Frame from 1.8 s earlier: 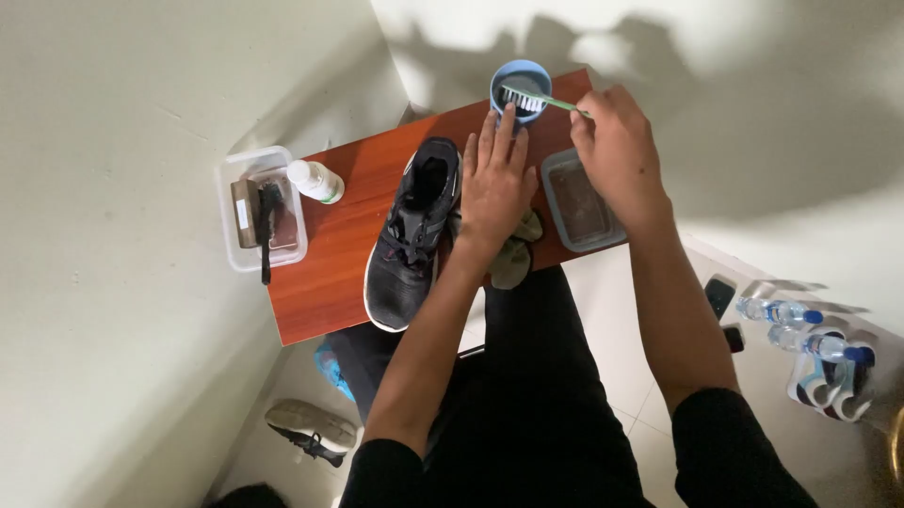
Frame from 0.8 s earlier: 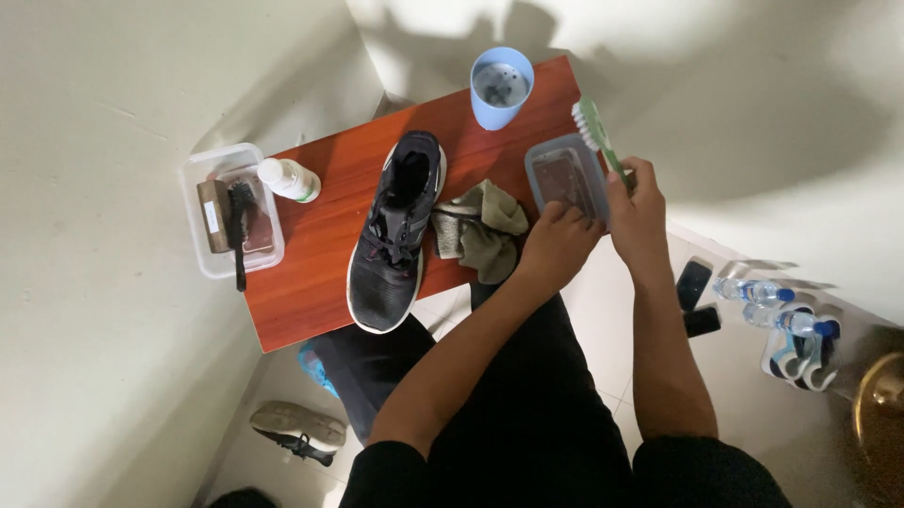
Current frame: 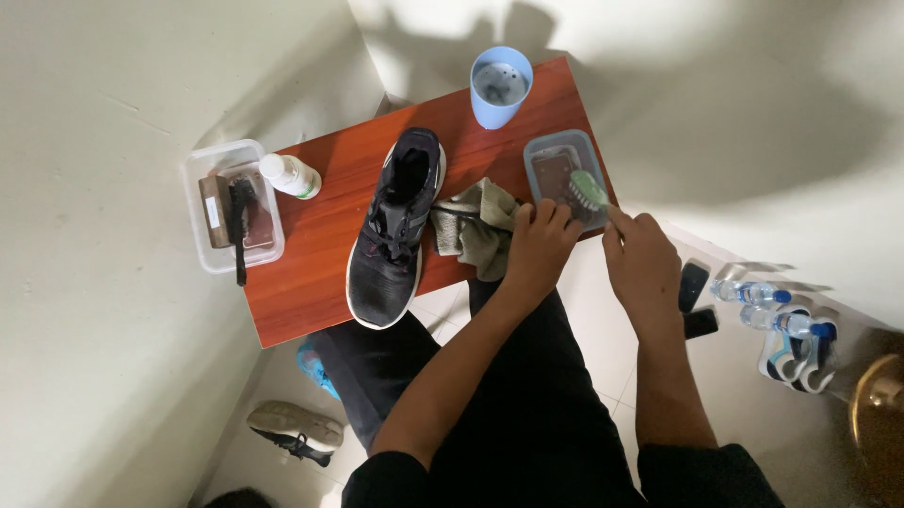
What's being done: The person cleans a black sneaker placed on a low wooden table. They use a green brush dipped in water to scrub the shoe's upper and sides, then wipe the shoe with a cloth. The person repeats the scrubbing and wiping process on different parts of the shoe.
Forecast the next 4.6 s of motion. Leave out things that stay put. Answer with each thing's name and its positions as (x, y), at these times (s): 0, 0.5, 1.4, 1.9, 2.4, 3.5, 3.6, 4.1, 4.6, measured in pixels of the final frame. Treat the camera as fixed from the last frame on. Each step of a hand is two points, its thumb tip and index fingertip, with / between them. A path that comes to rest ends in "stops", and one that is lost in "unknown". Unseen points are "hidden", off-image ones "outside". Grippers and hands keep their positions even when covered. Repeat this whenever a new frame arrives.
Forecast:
green scrub brush: (596, 198) (583, 181) (586, 192) (438, 277) (406, 242) (397, 239) (394, 236) (389, 247) (410, 267)
black sneaker with white sole: (394, 229) (394, 229) (394, 229) (397, 216) (395, 216) (391, 211) stops
left hand: (561, 218)/(564, 242) (580, 225)/(571, 245) (565, 258)/(569, 242) (405, 291)/(362, 259) (399, 296)/(387, 269) (404, 294)/(389, 273) stops
right hand: (611, 224)/(610, 212) (598, 219)/(596, 200) (609, 224)/(594, 226) (467, 312)/(452, 281) (428, 281)/(407, 252) (420, 279)/(397, 245) (417, 275)/(395, 242) (413, 283)/(389, 252) (431, 301)/(408, 272)

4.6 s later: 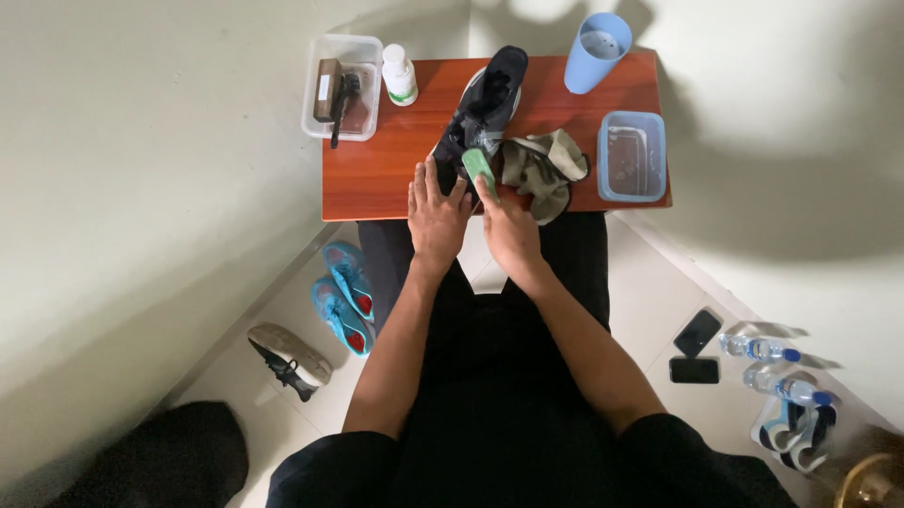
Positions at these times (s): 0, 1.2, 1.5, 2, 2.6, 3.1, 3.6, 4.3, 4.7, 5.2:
green scrub brush: (480, 174) (490, 183) (493, 159) (508, 150) (493, 170) (486, 187) (485, 152) (488, 162) (600, 66) (605, 36)
black sneaker with white sole: (475, 124) (473, 127) (470, 124) (480, 131) (483, 135) (480, 127) (480, 124) (481, 125) (472, 143) (472, 143)
left hand: (469, 194)/(464, 179) (478, 196)/(449, 172) (470, 198)/(447, 167) (466, 202)/(448, 167) (469, 203)/(448, 168) (475, 191)/(447, 167) (475, 188)/(451, 169) (479, 189)/(447, 167) (567, 128)/(564, 98) (599, 91)/(604, 49)
right hand: (489, 211)/(477, 179) (488, 201)/(496, 179) (488, 173)/(497, 152) (499, 161)/(508, 146) (491, 196)/(496, 166) (494, 223)/(491, 191) (492, 193)/(488, 158) (495, 207)/(489, 165) (604, 107)/(613, 72) (612, 47)/(610, 52)

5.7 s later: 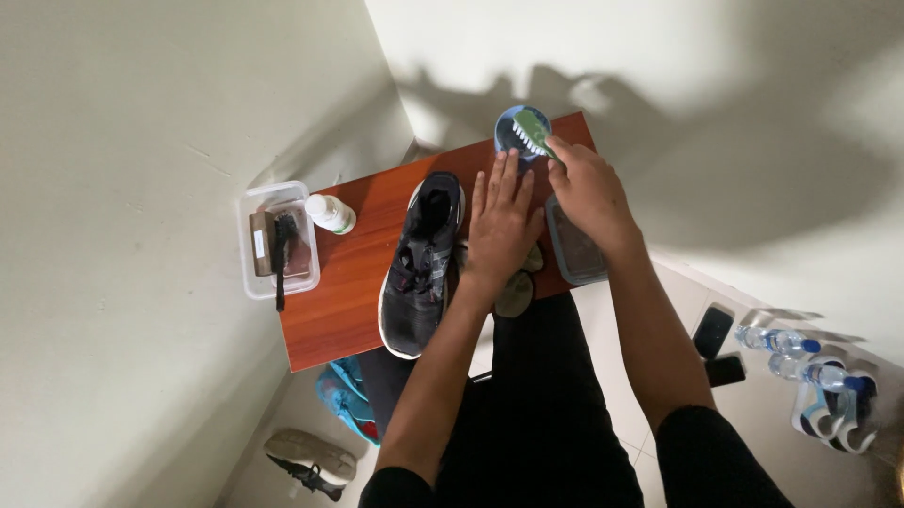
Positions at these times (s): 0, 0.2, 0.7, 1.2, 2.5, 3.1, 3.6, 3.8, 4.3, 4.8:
green scrub brush: (537, 137) (544, 145) (447, 298) (424, 279) (449, 319) (450, 319) (442, 290) (443, 293) (450, 281) (453, 301)
black sneaker with white sole: (420, 265) (420, 265) (421, 253) (418, 251) stops
left hand: (542, 209)/(532, 172) (543, 244)/(534, 210) (431, 342)/(418, 317) (427, 351)/(428, 326) (437, 351)/(436, 327) (437, 351)/(437, 326) (436, 353)/(436, 327) (436, 352)/(435, 326) (439, 351)/(433, 329) (439, 352)/(431, 334)
right hand: (554, 160)/(551, 139) (560, 174)/(559, 142) (467, 333)/(448, 306) (444, 310)/(423, 284) (468, 351)/(448, 324) (464, 351)/(448, 321) (447, 315)/(444, 280) (444, 320)/(446, 284) (449, 298)/(456, 272) (453, 322)/(459, 295)

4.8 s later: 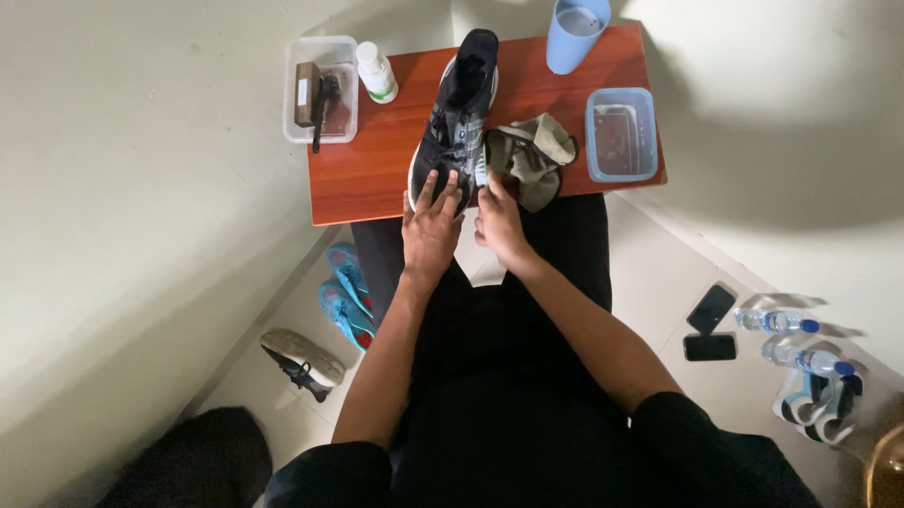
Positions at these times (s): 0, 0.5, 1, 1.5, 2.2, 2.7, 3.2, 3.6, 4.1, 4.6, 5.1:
green scrub brush: (483, 171) (478, 205) (467, 189) (459, 171) (461, 162) (480, 182) (477, 196) (461, 120) (474, 207) (462, 190) (452, 170)
right hand: (481, 187)/(489, 169) (480, 235)/(481, 206) (483, 226)/(465, 193) (479, 202)/(454, 176) (477, 202)/(459, 165) (478, 197)/(487, 176) (478, 216)/(482, 194) (470, 155)/(464, 120) (486, 245)/(473, 212) (477, 224)/(461, 192) (468, 200)/(448, 175)

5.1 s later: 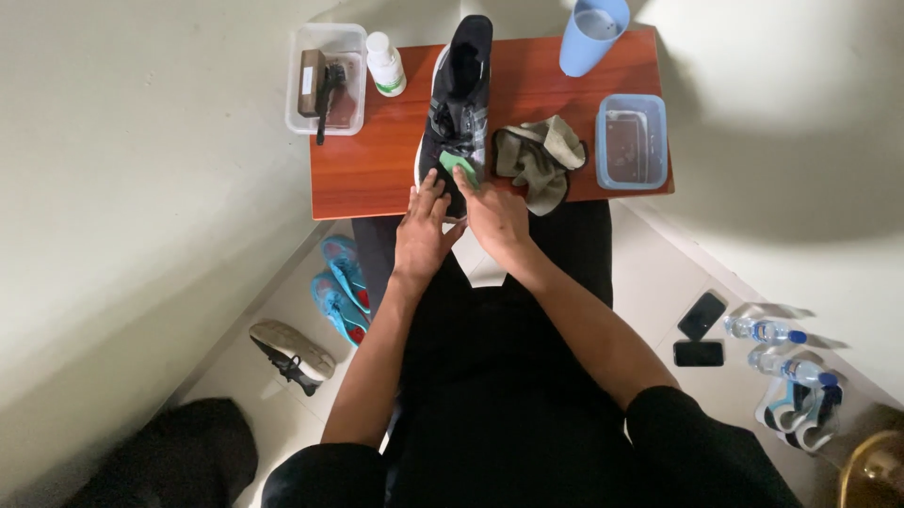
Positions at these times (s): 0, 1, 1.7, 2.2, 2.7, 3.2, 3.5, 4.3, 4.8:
green scrub brush: (460, 171) (476, 139) (470, 137) (483, 129) (485, 171) (484, 182) (474, 156) (470, 142) (484, 187)
right hand: (475, 202)/(455, 175) (485, 179)/(479, 142) (479, 175)/(471, 138) (485, 146)/(488, 119) (491, 180)/(482, 172) (491, 203)/(490, 188) (481, 191)/(474, 159) (478, 176)/(470, 146) (494, 226)/(485, 189)

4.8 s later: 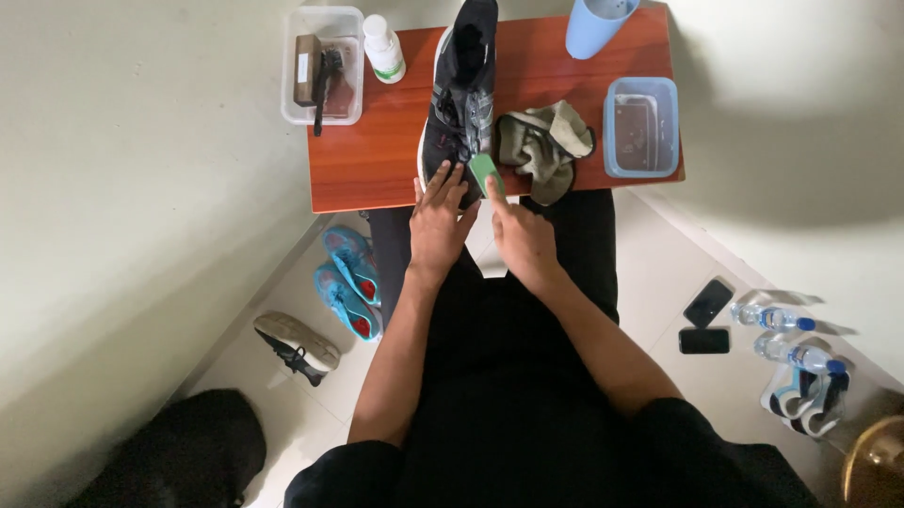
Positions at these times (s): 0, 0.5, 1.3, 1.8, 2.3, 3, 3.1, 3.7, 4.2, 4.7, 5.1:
green scrub brush: (487, 178) (495, 148) (489, 163) (477, 122) (483, 168) (484, 185) (484, 179) (485, 181) (486, 172) (477, 157) (486, 197)
right hand: (499, 218)/(489, 179) (498, 171)/(502, 146) (490, 187)/(493, 157) (479, 161)/(474, 123) (493, 209)/(482, 169) (490, 220)/(489, 186) (490, 212)/(490, 177) (489, 200)/(490, 175) (490, 196)/(492, 172) (488, 195)/(473, 159) (498, 239)/(484, 201)

